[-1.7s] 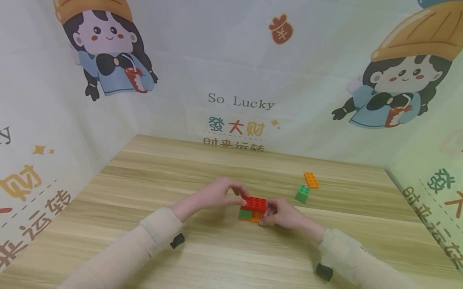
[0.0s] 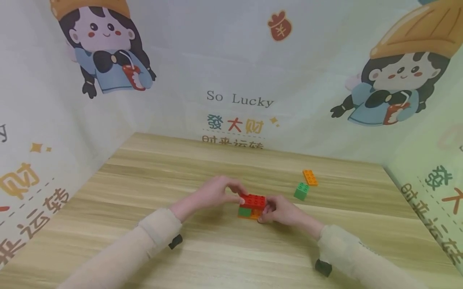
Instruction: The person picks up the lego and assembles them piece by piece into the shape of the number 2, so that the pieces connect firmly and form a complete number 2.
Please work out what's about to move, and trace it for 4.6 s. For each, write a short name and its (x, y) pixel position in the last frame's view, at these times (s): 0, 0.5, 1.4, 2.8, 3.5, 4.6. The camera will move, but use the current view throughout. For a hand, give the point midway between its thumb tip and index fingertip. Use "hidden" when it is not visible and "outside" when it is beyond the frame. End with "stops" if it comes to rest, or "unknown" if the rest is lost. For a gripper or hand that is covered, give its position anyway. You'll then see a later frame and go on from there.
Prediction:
right hand: (251, 209) (252, 210) (258, 200) (274, 183) (285, 183) (289, 187)

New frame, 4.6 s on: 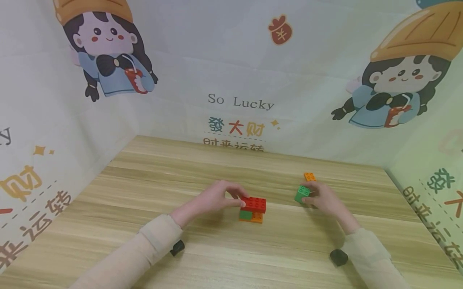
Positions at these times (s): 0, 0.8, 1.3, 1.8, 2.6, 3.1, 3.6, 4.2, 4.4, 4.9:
green square lego brick: (302, 193) (298, 192) (291, 191) (283, 190) (271, 190) (267, 194) (264, 198) stops
right hand: (291, 189) (288, 186) (281, 185) (274, 185) (262, 187) (258, 188) (255, 192) (255, 188) stops

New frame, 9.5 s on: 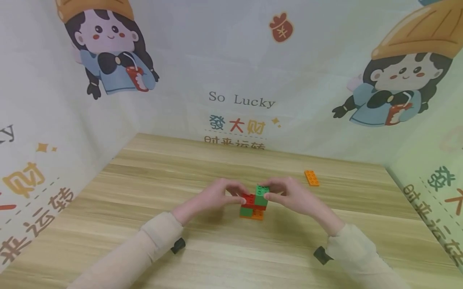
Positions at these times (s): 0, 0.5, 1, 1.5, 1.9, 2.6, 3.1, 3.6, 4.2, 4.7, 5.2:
right hand: (254, 189) (254, 189) (257, 182) (269, 169) (277, 164) (288, 158) (291, 161) (295, 165) (299, 170) (297, 175) (293, 179)

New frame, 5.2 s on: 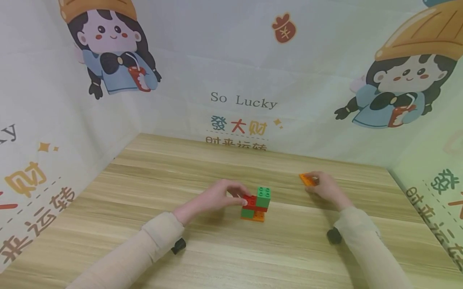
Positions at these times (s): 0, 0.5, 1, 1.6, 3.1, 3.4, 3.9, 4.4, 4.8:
flat orange lego plate: (307, 180) (301, 182) (297, 180) (290, 166) (272, 163) (271, 164) (267, 166) (265, 170) (263, 174)
right hand: (294, 180) (289, 181) (287, 179) (280, 167) (266, 163) (265, 164) (263, 166) (261, 170) (259, 175)

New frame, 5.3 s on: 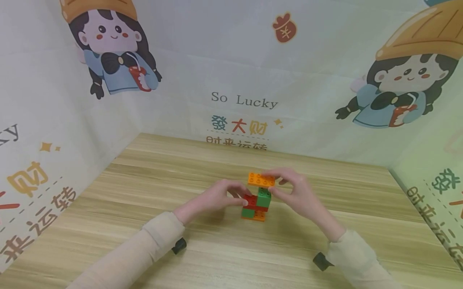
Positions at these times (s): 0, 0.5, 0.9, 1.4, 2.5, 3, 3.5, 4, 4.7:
flat orange lego plate: (261, 180) (261, 184) (259, 187) (259, 189) (259, 189) (259, 189) (259, 189) (259, 188) (259, 184)

